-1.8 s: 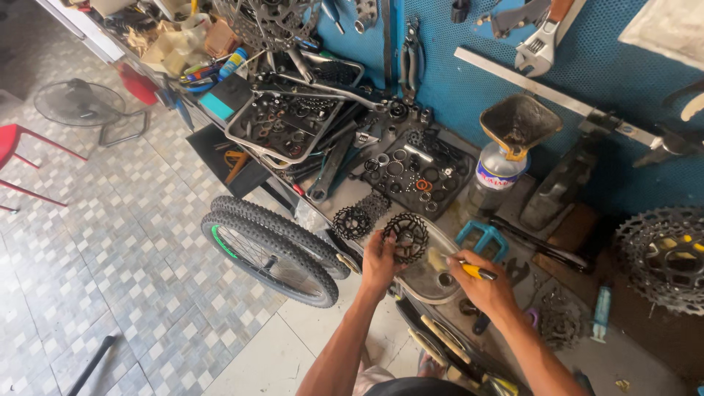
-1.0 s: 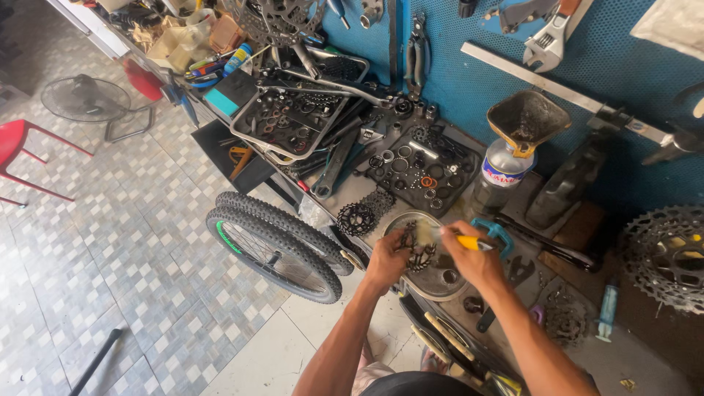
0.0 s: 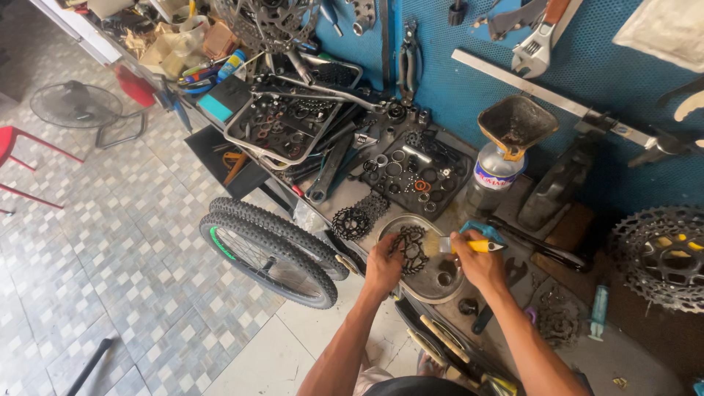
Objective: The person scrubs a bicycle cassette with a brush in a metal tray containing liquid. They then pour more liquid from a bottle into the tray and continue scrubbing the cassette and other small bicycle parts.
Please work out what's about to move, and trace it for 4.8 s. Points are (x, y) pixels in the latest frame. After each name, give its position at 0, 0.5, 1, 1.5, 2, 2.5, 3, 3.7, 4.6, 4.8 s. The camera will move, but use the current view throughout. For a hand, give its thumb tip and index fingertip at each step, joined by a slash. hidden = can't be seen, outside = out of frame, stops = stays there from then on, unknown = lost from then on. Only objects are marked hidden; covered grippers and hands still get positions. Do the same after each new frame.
yellow-handled brush: (464, 245) (465, 263) (460, 250) (461, 243) (461, 249) (449, 243) (448, 264) (464, 258) (459, 253) (433, 250)
black bicycle cassette sprocket cluster: (408, 250) (403, 247) (400, 238) (402, 234) (403, 238) (412, 249) (405, 232) (404, 236) (397, 237) (409, 254)
left hand: (401, 254)/(401, 239) (389, 251)/(392, 236) (390, 239)/(390, 224) (388, 233)/(385, 218) (393, 238)/(393, 226) (402, 242)/(400, 231) (393, 233)/(387, 218) (390, 236)/(387, 223) (397, 241)/(398, 235) (401, 248)/(394, 224)
right hand: (450, 233)/(449, 243) (453, 253)/(455, 260) (444, 238)/(446, 238) (452, 239)/(452, 238) (444, 242)/(444, 245) (439, 233)/(439, 236) (437, 257)/(437, 256) (454, 248)/(450, 253) (443, 248)/(444, 248) (425, 241)/(424, 239)

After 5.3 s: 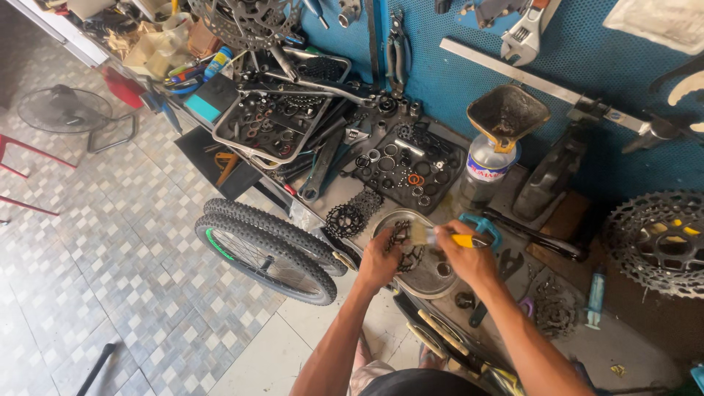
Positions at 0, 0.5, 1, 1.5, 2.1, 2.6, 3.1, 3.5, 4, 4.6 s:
yellow-handled brush: (451, 239) (436, 243) (462, 239) (431, 263) (449, 256) (457, 255) (459, 247) (439, 251) (454, 250) (453, 257)
black bicycle cassette sprocket cluster: (404, 245) (411, 257) (405, 242) (398, 230) (392, 233) (393, 232) (391, 232) (399, 234) stops
left hand: (397, 249)/(400, 230) (406, 251)/(411, 242) (398, 244)/(399, 225) (391, 238)/(387, 223) (382, 235)/(384, 228) (373, 229)/(379, 228) (387, 244)/(381, 226) (389, 246)/(378, 229) (388, 242)/(383, 229) (384, 243)/(381, 231)
right hand: (431, 232)/(432, 237) (431, 234)/(431, 236) (447, 228)/(446, 236) (417, 254)/(419, 256) (429, 249)/(428, 252) (442, 249)/(442, 239) (437, 238)/(436, 249) (430, 237)/(430, 248) (432, 240)/(436, 250) (436, 260)/(434, 249)

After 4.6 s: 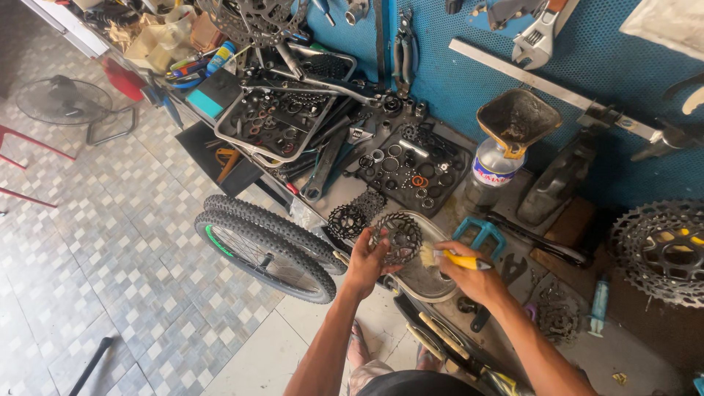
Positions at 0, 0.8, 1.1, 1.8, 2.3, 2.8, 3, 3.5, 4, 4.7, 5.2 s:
yellow-handled brush: (455, 260) (437, 250) (439, 252) (438, 251) (454, 262) (448, 265) (436, 271) (463, 246) (451, 247) (450, 257) (436, 248)
black bicycle cassette sprocket cluster: (397, 239) (406, 257) (407, 260) (404, 255) (394, 240) (393, 238) (401, 235) (398, 241) (393, 232) (393, 234) (399, 240)
left hand: (386, 244)/(383, 232) (399, 255)/(401, 241) (407, 254)/(404, 236) (397, 251)/(400, 236) (391, 246)/(387, 225) (387, 247)/(376, 229) (393, 240)/(387, 229) (388, 241)/(388, 228) (384, 232)/(381, 219) (384, 240)/(383, 226) (392, 250)/(390, 229)
right hand: (438, 263)/(436, 251) (429, 242)/(431, 242) (431, 246)/(434, 246) (432, 246)/(437, 242) (440, 254)/(443, 257) (431, 264)/(432, 261) (423, 269)/(425, 265) (449, 243)/(451, 240) (440, 250)/(444, 246) (437, 257)/(443, 251) (422, 248)/(424, 236)

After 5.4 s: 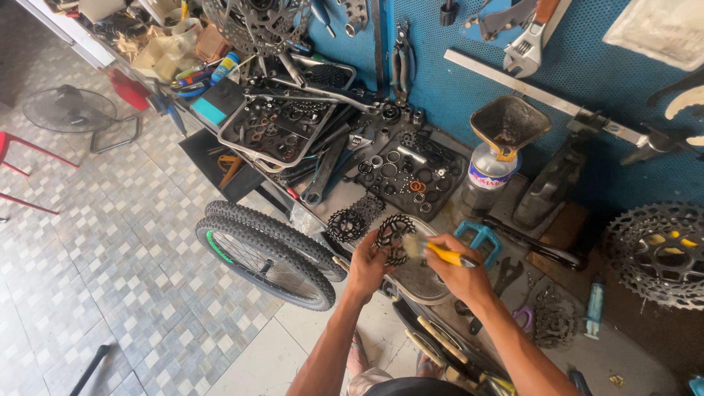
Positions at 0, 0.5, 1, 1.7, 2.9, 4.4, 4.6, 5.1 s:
yellow-handled brush: (438, 253) (432, 269) (434, 247) (427, 245) (448, 234) (487, 290) (482, 289) (472, 290)
black bicycle cassette sprocket cluster: (395, 240) (401, 238) (395, 240) (401, 247) (402, 237) (416, 254) (373, 223) (345, 226)
left hand: (388, 250)/(388, 231) (386, 248)/(391, 230) (384, 244)/(389, 230) (390, 249)/(393, 236) (390, 239)/(394, 226) (400, 257)/(412, 240) (361, 219)/(362, 207) (332, 225)/(319, 214)
right hand: (421, 255)/(423, 243) (420, 272)/(418, 256) (420, 249)/(423, 235) (416, 244)/(418, 232) (435, 235)/(439, 224) (471, 282)/(475, 273) (468, 283)/(472, 275) (457, 284)/(461, 278)

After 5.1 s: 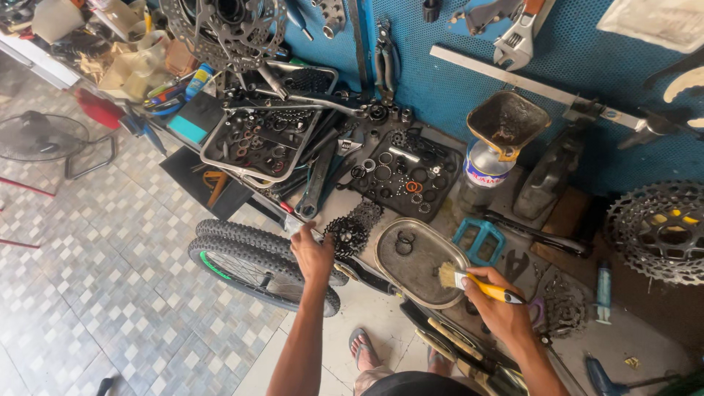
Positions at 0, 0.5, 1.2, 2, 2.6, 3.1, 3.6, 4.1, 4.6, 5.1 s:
yellow-handled brush: (481, 286) (484, 288) (481, 285) (467, 273) (445, 263) (455, 257) (467, 256) (464, 265) (445, 261) (462, 259)
small dark metal ring part: (404, 243) (404, 243) (401, 245) (404, 251) (406, 253) (407, 255) (405, 249) (400, 254) (396, 258) (406, 254)
left hand: (331, 234)/(316, 224) (406, 262)/(406, 240) (395, 254)/(401, 248) (411, 261)/(402, 262) (402, 265)/(404, 247) (413, 263)/(405, 251) (409, 258)/(405, 250) (408, 257)/(399, 244) (406, 262)/(404, 256) (411, 262)/(407, 255)
right hand: (465, 282)/(467, 274) (468, 282)/(470, 274) (463, 283)/(465, 274) (451, 273)/(452, 261) (435, 252)/(433, 257) (438, 248)/(441, 258) (455, 247)/(455, 243) (450, 258)/(460, 260) (435, 253)/(435, 255) (446, 250)/(447, 257)

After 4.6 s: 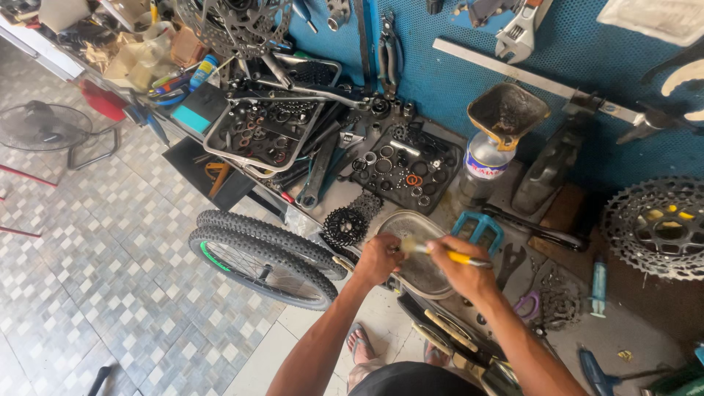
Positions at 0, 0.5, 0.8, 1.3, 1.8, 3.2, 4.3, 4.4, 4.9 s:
yellow-handled brush: (443, 254) (460, 253) (461, 251) (458, 266) (456, 247) (446, 260) (462, 248) (459, 252) (445, 256)
small dark metal ring part: (395, 250) (405, 246) (406, 241) (407, 240) (404, 245) hidden (405, 249) (403, 249) (411, 245)
right hand: (433, 246)/(433, 248) (444, 243)/(445, 250) (450, 243)/(451, 249) (446, 269)/(454, 257) (437, 240)/(438, 248) (431, 249)/(430, 251) (448, 241)/(450, 242) (443, 249)/(441, 242) (435, 246)/(433, 250)

